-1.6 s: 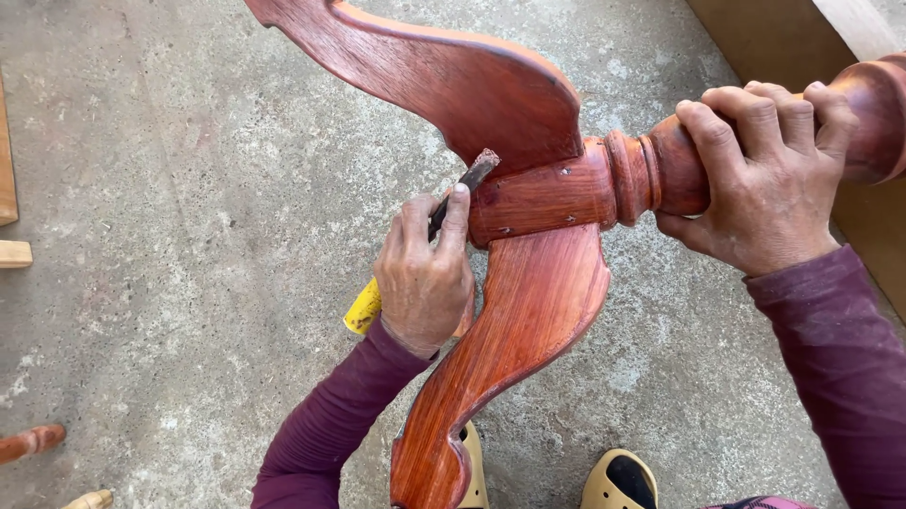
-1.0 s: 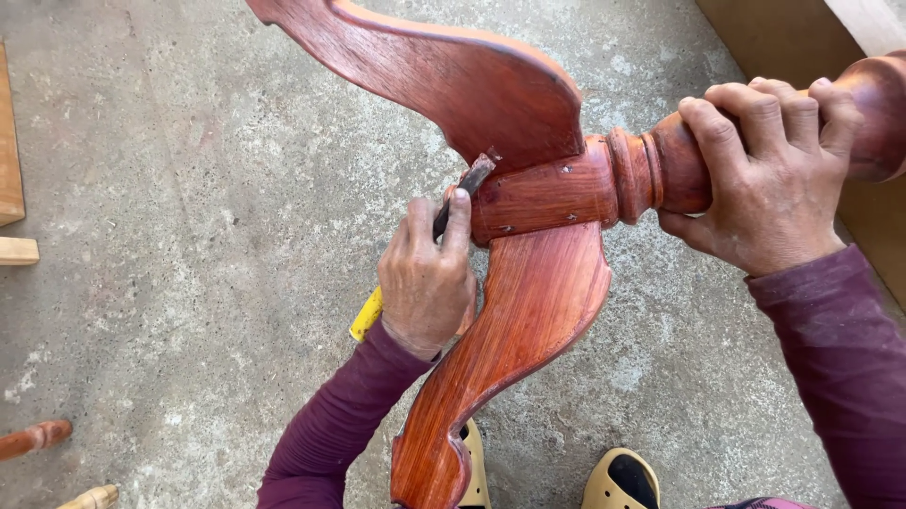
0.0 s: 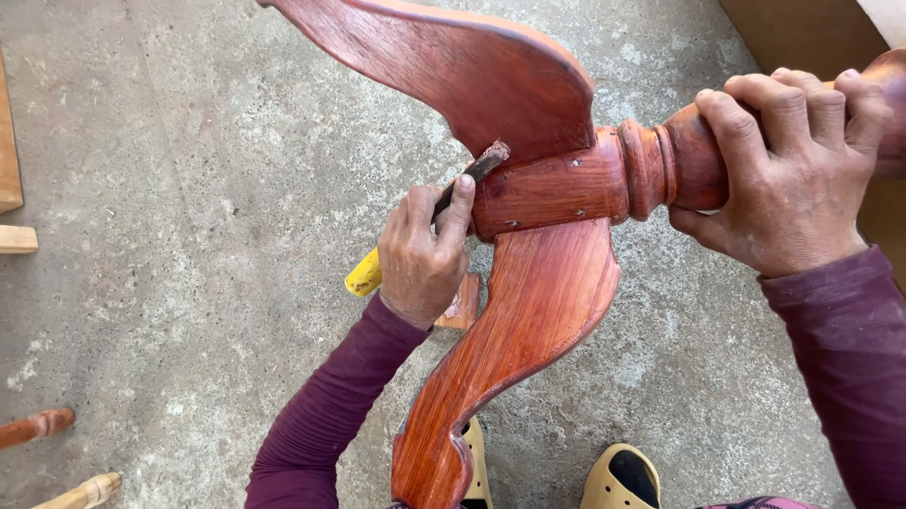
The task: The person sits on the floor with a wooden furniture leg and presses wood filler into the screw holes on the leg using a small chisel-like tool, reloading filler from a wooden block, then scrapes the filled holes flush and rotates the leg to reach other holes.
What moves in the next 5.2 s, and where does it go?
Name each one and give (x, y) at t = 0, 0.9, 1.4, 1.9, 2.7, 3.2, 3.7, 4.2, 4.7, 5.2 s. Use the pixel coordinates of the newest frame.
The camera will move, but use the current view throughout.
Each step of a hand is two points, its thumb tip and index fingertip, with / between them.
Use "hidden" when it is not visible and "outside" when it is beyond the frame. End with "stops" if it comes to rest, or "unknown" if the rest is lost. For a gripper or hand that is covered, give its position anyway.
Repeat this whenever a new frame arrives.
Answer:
yellow-handled chisel: (428, 216) (415, 243) (408, 221) (424, 232) (413, 203) (412, 207) (407, 111) (428, 81) (424, 73) (414, 84)
red-brown wooden pedestal leg: (553, 189) (562, 204) (563, 205) (567, 207) (561, 205) (561, 205) (562, 200) stops
left hand: (444, 212)/(467, 171) (481, 224)/(478, 201) (482, 208)/(470, 206) (493, 215)/(486, 208) (448, 195)/(469, 174) (443, 204)/(470, 186) (481, 170)/(481, 164) (495, 156)/(486, 152) (490, 146)/(488, 149) (489, 152)/(492, 150)
right hand: (686, 192)/(718, 122) (682, 215)/(713, 125) (683, 213)/(714, 133) (688, 216)/(717, 137) (684, 214)/(715, 142) (683, 213)/(714, 139) (692, 212)/(723, 144) (701, 209)/(727, 146) (703, 207)/(729, 146) (697, 210)/(726, 143)

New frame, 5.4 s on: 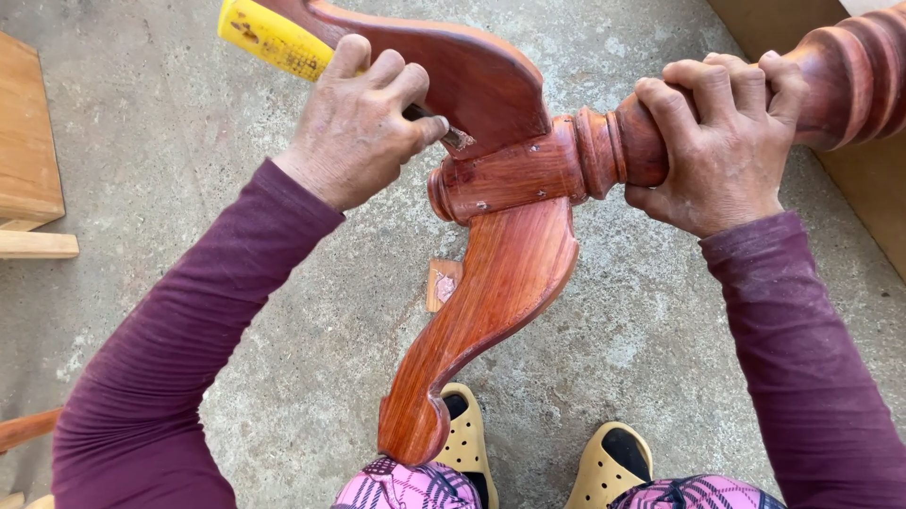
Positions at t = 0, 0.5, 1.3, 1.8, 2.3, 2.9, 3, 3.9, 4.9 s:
yellow-handled chisel: (354, 78) (295, 205) (374, 202) (379, 194) (360, 186) (376, 202) (392, 225) (414, 197) (414, 188)
left hand: (428, 128)/(427, 130) (343, 185)/(367, 165) (438, 199)/(429, 188) (447, 196)/(438, 181) (433, 179)/(424, 173) (413, 204)/(432, 174) (410, 215)/(431, 182) (431, 189)/(444, 155) (413, 180)/(427, 172)
right hand: (643, 174)/(653, 108) (637, 178)/(647, 99) (635, 192)/(641, 106) (639, 190)/(642, 111) (640, 183)/(643, 113) (639, 183)/(643, 112) (638, 183)/(643, 111) (639, 172)/(650, 106) (635, 170)/(645, 102)

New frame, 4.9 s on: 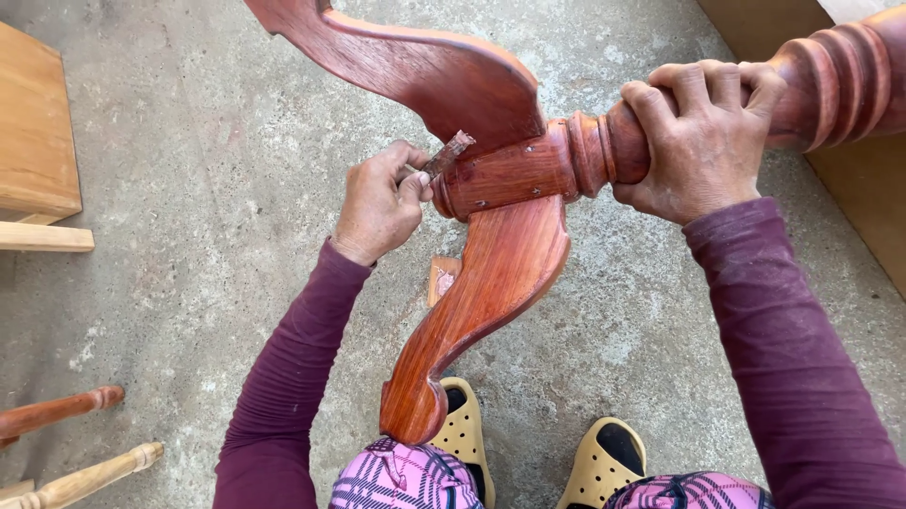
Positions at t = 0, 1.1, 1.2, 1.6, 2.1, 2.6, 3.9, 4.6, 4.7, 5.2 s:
yellow-handled chisel: (412, 184) (390, 189) (391, 189) (391, 179) (356, 174) (370, 210) (397, 205) (397, 213) (396, 214) (412, 206)
left hand: (412, 176)/(425, 169) (452, 182)/(441, 161) (453, 182)/(442, 164) (459, 182)/(441, 170) (423, 159)/(414, 154) (419, 196)/(431, 167) (420, 199)/(433, 173) (418, 205)/(421, 172) (418, 204)/(422, 173) (409, 219)/(416, 177)

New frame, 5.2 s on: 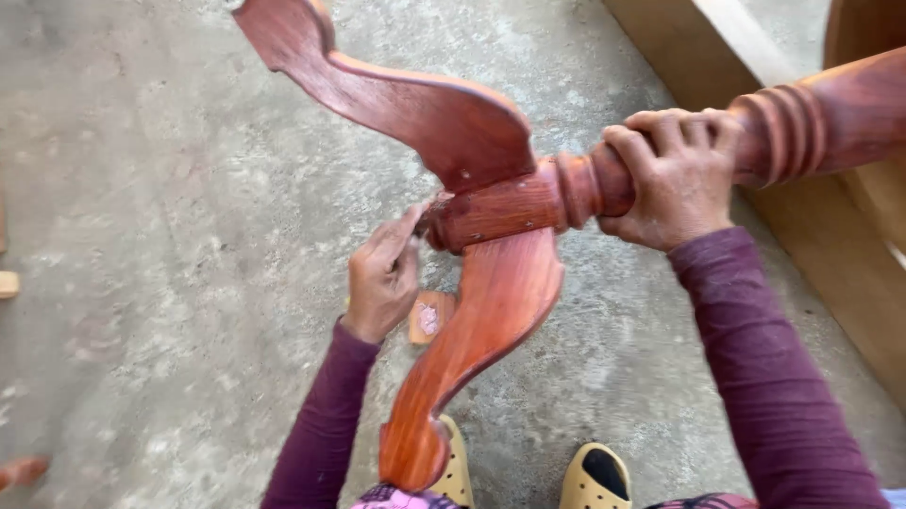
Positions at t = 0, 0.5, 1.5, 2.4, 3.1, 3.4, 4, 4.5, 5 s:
yellow-handled chisel: (406, 235) (402, 234) (360, 176) (360, 147) (364, 218) (390, 216) (377, 208) (368, 205) (379, 208)
left hand: (403, 247)/(411, 207) (420, 232)/(435, 202) (421, 183)/(436, 174) (436, 175)/(436, 164) (430, 207)/(424, 190) (450, 206)/(440, 191) (442, 198)/(431, 190) (439, 189)/(428, 188) (445, 190)/(434, 187)
right hand: (593, 213)/(598, 140) (604, 204)/(611, 129) (612, 205)/(618, 134) (616, 201)/(624, 142) (612, 210)/(616, 138) (613, 211)/(617, 140) (615, 209)/(619, 144) (615, 207)/(621, 148) (617, 206)/(626, 153)

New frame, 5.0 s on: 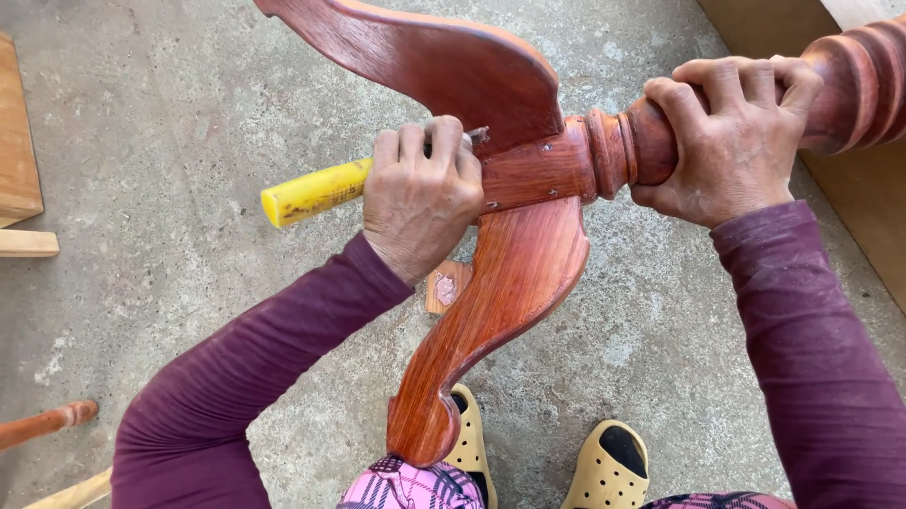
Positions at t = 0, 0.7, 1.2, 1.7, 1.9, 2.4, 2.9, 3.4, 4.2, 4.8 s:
yellow-handled chisel: (378, 173) (321, 202) (401, 244) (403, 225) (399, 228) (388, 326) (402, 332) (402, 310) (409, 309) (384, 314)
left hand: (451, 154)/(438, 150) (387, 171)/(387, 156) (406, 221)/(415, 196) (420, 215)/(425, 187) (415, 216)/(415, 187) (409, 310)/(407, 289) (412, 325)/(409, 304) (418, 304)/(417, 280) (412, 306)/(417, 285) (387, 304)/(390, 289)
right hand: (647, 173)/(662, 111) (649, 177)/(660, 106) (649, 174)/(652, 87) (638, 178)/(648, 83) (638, 176)/(647, 87) (650, 177)/(668, 93) (683, 174)/(691, 110) (677, 170)/(685, 105) (680, 190)/(699, 139) (497, 333)/(495, 258)

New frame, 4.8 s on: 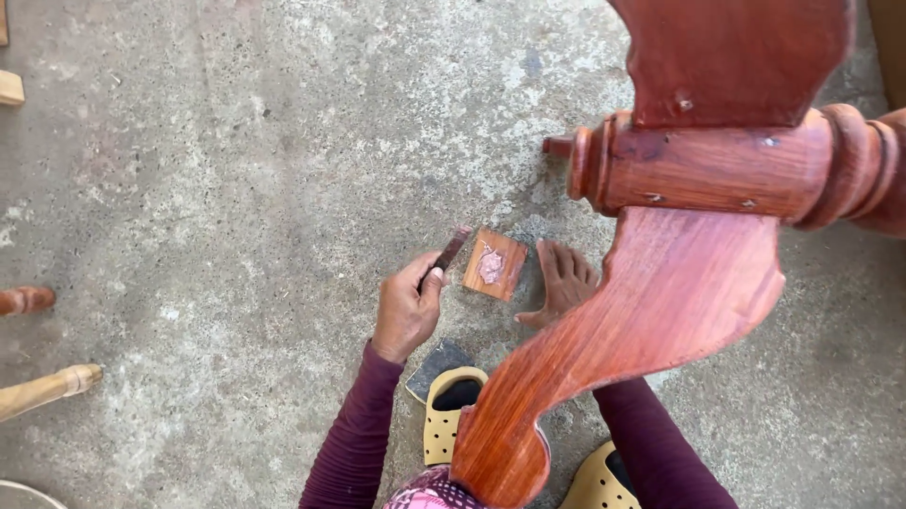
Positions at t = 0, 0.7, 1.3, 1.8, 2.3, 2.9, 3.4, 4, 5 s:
yellow-handled chisel: (429, 279) (407, 291) (397, 271) (396, 267) (400, 266) (396, 264) (418, 251) (485, 243) outside
wooden block with pink filler: (494, 264) (493, 238) (488, 216) (491, 213) (487, 214) (487, 215) (497, 248) (518, 269) (518, 269)
left hand: (436, 269)/(442, 251) (438, 274)/(440, 255) (432, 261)/(432, 258) (435, 254)/(433, 247) (443, 256)/(439, 254) (446, 251)/(437, 264) (452, 254)/(451, 209) (523, 242)/(523, 183) (601, 155)/(605, 116)
right hand: (520, 321)/(544, 242) (501, 281)/(525, 216) (495, 261)/(517, 196) (492, 255)/(522, 191) (491, 260)/(514, 194) (491, 261)/(514, 195) (505, 297)/(539, 227) outside/(616, 452) unknown

